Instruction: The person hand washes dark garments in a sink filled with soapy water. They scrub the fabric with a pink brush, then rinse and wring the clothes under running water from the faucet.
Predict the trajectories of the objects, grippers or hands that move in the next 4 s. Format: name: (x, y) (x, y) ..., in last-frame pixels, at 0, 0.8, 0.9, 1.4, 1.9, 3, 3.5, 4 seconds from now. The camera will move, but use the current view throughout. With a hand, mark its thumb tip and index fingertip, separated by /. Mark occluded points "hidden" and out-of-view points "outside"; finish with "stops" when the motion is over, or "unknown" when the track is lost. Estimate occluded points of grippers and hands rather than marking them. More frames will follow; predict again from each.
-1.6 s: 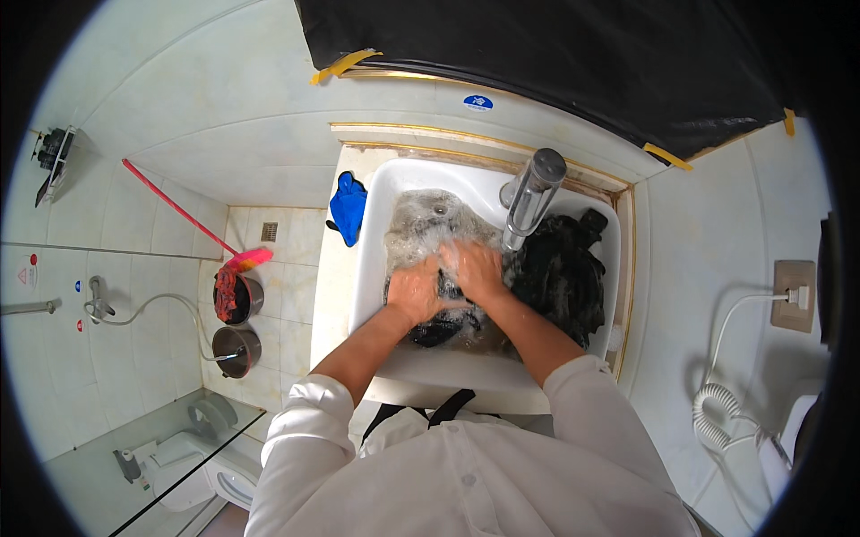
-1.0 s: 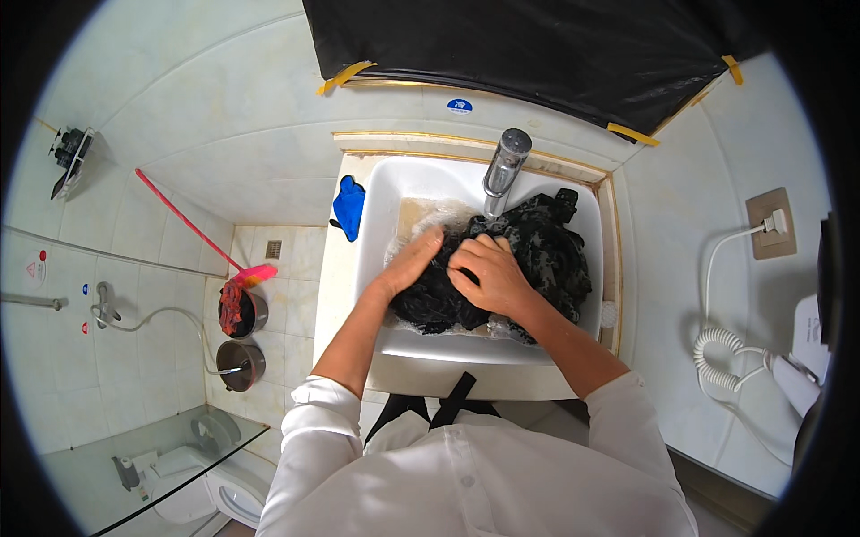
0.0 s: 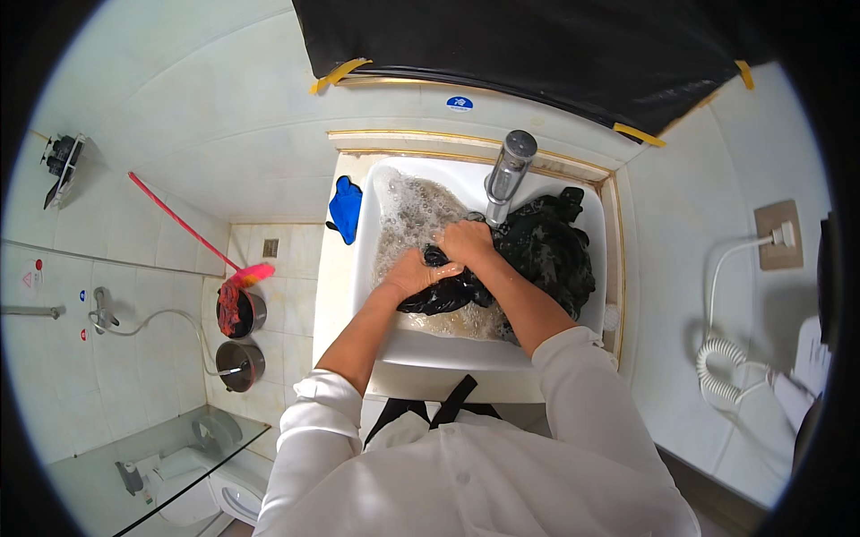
left hand: (461, 282)/(431, 265) (473, 344)/(486, 325) (474, 347)/(484, 320) (446, 338)/(466, 311) (445, 318)/(379, 271) (457, 272)/(424, 243) (456, 334)/(444, 272) (457, 305)/(424, 250)
right hand: (436, 231)/(452, 241) (467, 272)/(477, 258) (449, 273)/(449, 254) (445, 223)/(453, 230) (404, 265)/(412, 218) (436, 225)/(446, 232) (472, 312)/(473, 284) (446, 253)/(452, 251)

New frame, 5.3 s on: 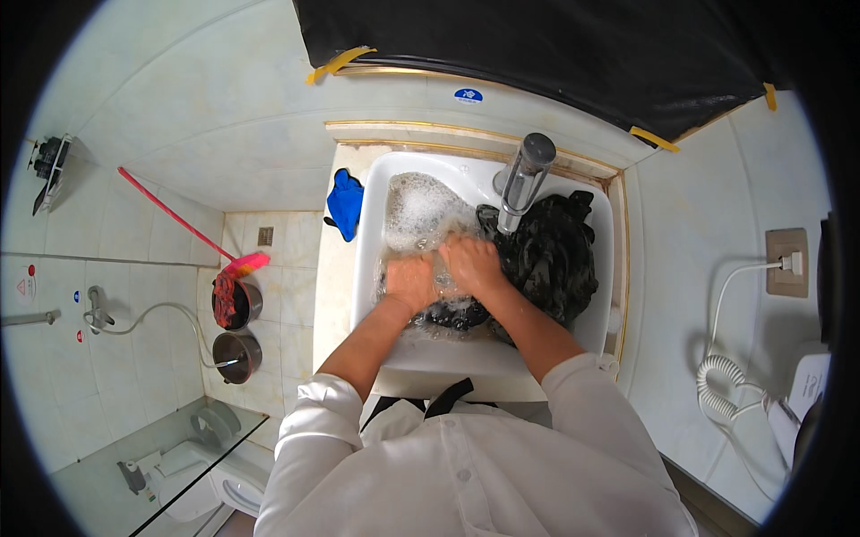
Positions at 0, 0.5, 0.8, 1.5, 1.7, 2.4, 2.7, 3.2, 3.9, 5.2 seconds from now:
black garment: (447, 306) (447, 283) (442, 290) (458, 280) (445, 278) (442, 274) (457, 293) (457, 295) (433, 291) (438, 314)
left hand: (462, 295)/(425, 255) (433, 261)/(426, 264) (415, 250)/(428, 252) (412, 249)/(406, 237) (410, 283)/(411, 264) (431, 343)/(443, 320) (431, 314)/(420, 299) (410, 267)/(415, 254) (369, 221)/(380, 212) (395, 365)/(406, 352)
right hand: (445, 254)/(454, 248) (458, 226)/(464, 212) (472, 289)/(487, 252) (526, 291)/(536, 308) (488, 316)/(503, 318) (440, 290)/(478, 247) (474, 273)/(474, 252) (514, 290)/(522, 289) (483, 294)/(488, 270) (427, 367)/(432, 344)

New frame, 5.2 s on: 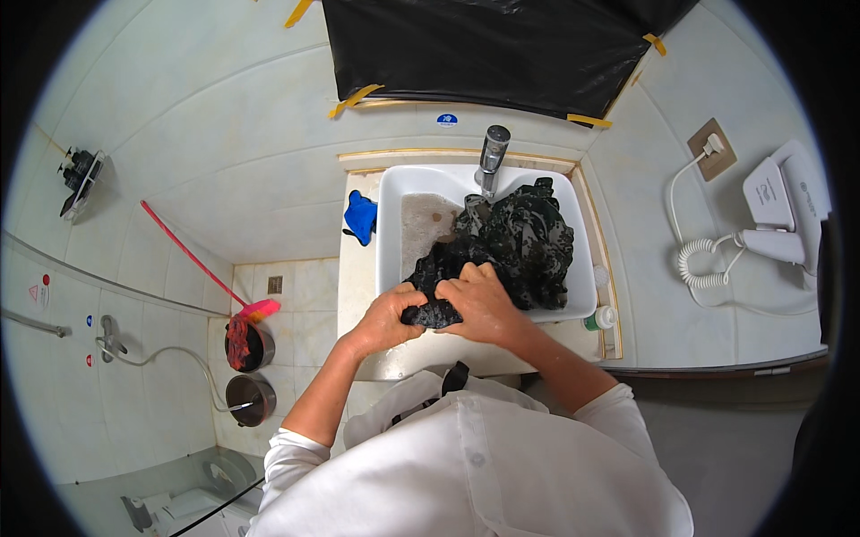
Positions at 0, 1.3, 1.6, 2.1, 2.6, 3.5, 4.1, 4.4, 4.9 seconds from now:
black garment: (447, 275) (476, 274) (458, 262) (440, 214) (444, 178) (467, 139) (500, 271) (468, 279) (470, 230)
left hand: (417, 329)/(426, 312) (428, 309)/(418, 290) (402, 239)/(395, 227) (400, 137)/(404, 117) (447, 53)/(460, 20) (460, 161)/(457, 138) (478, 285)/(494, 277) (520, 311)/(519, 305) (475, 310)/(487, 296)
right hand: (445, 327)/(446, 300) (519, 211)/(523, 216) (506, 198)/(510, 198) (484, 165)/(483, 139) (440, 111)/(443, 44) unknown

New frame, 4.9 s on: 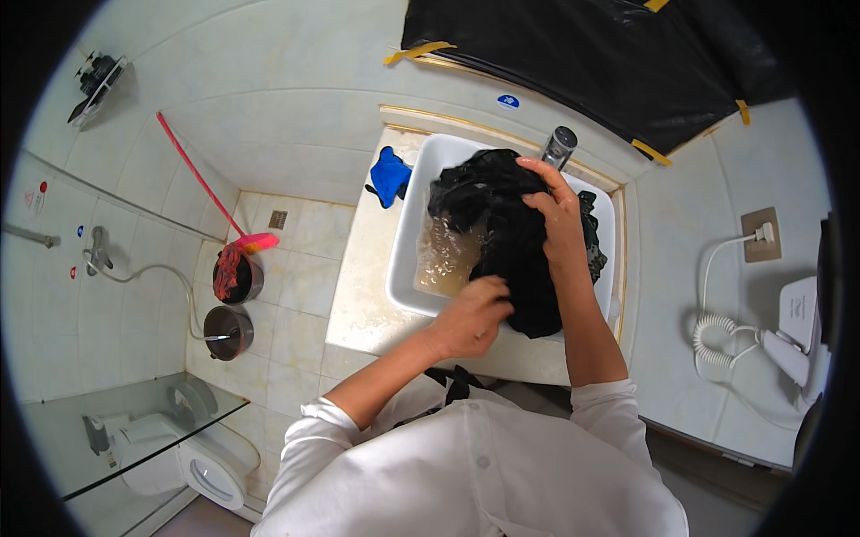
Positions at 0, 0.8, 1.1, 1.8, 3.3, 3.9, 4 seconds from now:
black garment: (508, 228) (487, 271) (488, 275) (478, 266) (474, 263) (466, 257) (468, 257)
left hand: (489, 311)/(505, 301) (454, 264)/(446, 253) (447, 195)/(456, 212) (450, 202)/(455, 207) (446, 194)/(449, 198) (459, 211)/(437, 185) (456, 201)/(434, 185)
right hand: (523, 204)/(515, 168) (463, 271)/(450, 237) (461, 244)/(448, 223) (467, 203)/(471, 208) (472, 197)/(475, 203) (452, 219)/(449, 201) (457, 214)/(454, 196)

